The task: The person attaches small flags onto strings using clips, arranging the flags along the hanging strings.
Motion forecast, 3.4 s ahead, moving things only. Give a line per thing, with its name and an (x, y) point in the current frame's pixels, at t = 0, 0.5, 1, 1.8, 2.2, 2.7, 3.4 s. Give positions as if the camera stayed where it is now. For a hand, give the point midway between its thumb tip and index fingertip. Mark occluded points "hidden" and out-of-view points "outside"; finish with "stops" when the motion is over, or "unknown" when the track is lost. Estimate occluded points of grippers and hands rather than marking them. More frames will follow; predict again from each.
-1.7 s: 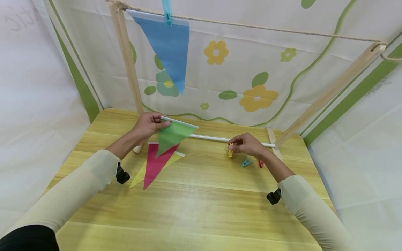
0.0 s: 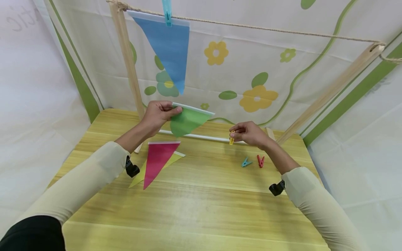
green triangular flag: (188, 119) (190, 118) (194, 116) (198, 106) (198, 100) (198, 91) (201, 86)
yellow clothespin: (232, 138) (232, 137) (233, 133) (234, 126) (235, 121) (236, 115) (241, 102)
left hand: (179, 110) (181, 108) (185, 105) (188, 92) (187, 87) (186, 79) (189, 72)
right hand: (231, 134) (231, 133) (231, 129) (233, 121) (233, 116) (236, 107) (242, 93)

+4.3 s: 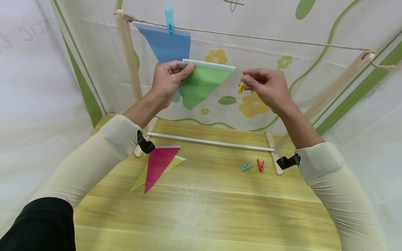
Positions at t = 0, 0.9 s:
green triangular flag: (203, 81) (210, 71)
yellow clothespin: (242, 85) (241, 74)
left hand: (193, 65) (200, 54)
right hand: (243, 75) (242, 65)

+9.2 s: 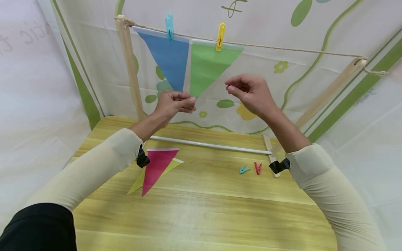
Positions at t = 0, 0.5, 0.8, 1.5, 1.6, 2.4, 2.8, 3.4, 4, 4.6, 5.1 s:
left hand: (194, 98) (193, 106) (192, 110) (187, 116) (186, 117) (177, 128) (175, 131) (169, 137) (164, 143) (159, 148) (160, 150)
right hand: (228, 85) (229, 99) (231, 105) (233, 116) (234, 118) (239, 136) (241, 143) (244, 156) (246, 166) stops

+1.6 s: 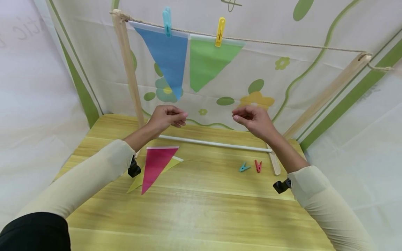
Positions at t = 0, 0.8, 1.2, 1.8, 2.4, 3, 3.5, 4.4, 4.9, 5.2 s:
pink triangular flag: (157, 164) (157, 164) (157, 164) (157, 164) (157, 164) (157, 163) (161, 163) (170, 160) (174, 156) (173, 152)
light blue clothespin: (244, 168) (244, 168) (244, 168) (244, 168) (244, 168) (244, 168) (242, 167) (237, 161) (239, 162) (240, 159)
yellow triangular flag: (158, 169) (158, 169) (158, 169) (158, 169) (158, 169) (158, 169) (161, 167) (162, 165) (163, 162) (163, 162)
left hand: (185, 114) (177, 126) (174, 129) (168, 135) (163, 141) (158, 146) (159, 148) (165, 147) (169, 142) (172, 137)
right hand: (234, 116) (239, 134) (242, 141) (244, 154) (246, 164) (246, 167) (245, 166) (241, 162) (241, 161) (242, 158)

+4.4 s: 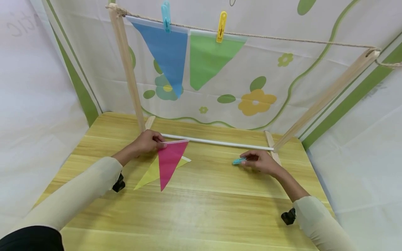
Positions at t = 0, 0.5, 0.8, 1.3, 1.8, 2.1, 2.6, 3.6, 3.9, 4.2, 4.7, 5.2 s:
pink triangular flag: (170, 159) (174, 155) (173, 152) (177, 144) (181, 137) (183, 135) (188, 128) (204, 117) (204, 115) (205, 113) (208, 111) (212, 108)
light blue clothespin: (239, 161) (240, 161) (242, 159) (242, 156) (243, 151) (243, 149) (244, 145) (247, 133) (249, 129) (249, 125) (249, 121) (250, 110)
left hand: (165, 146) (169, 141) (172, 136) (173, 130) (174, 125) (175, 124) (180, 118) (195, 102) (196, 100) (197, 98) (199, 96) (204, 94)
right hand: (242, 161) (243, 160) (243, 157) (245, 154) (244, 149) (245, 147) (247, 142) (250, 130) (251, 126) (252, 121) (253, 117) (254, 106)

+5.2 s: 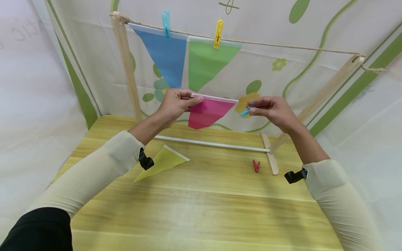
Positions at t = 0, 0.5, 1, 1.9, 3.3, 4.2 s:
pink triangular flag: (209, 110) (212, 106) (215, 108) (219, 105) (231, 91) (244, 80)
light blue clothespin: (246, 112) (252, 100) (254, 97) (255, 91) (258, 70) (269, 49)
left hand: (202, 97) (205, 94) (209, 93) (213, 89) (227, 74) (239, 63)
right hand: (250, 108) (256, 97) (258, 93) (259, 86) (266, 63) (278, 40)

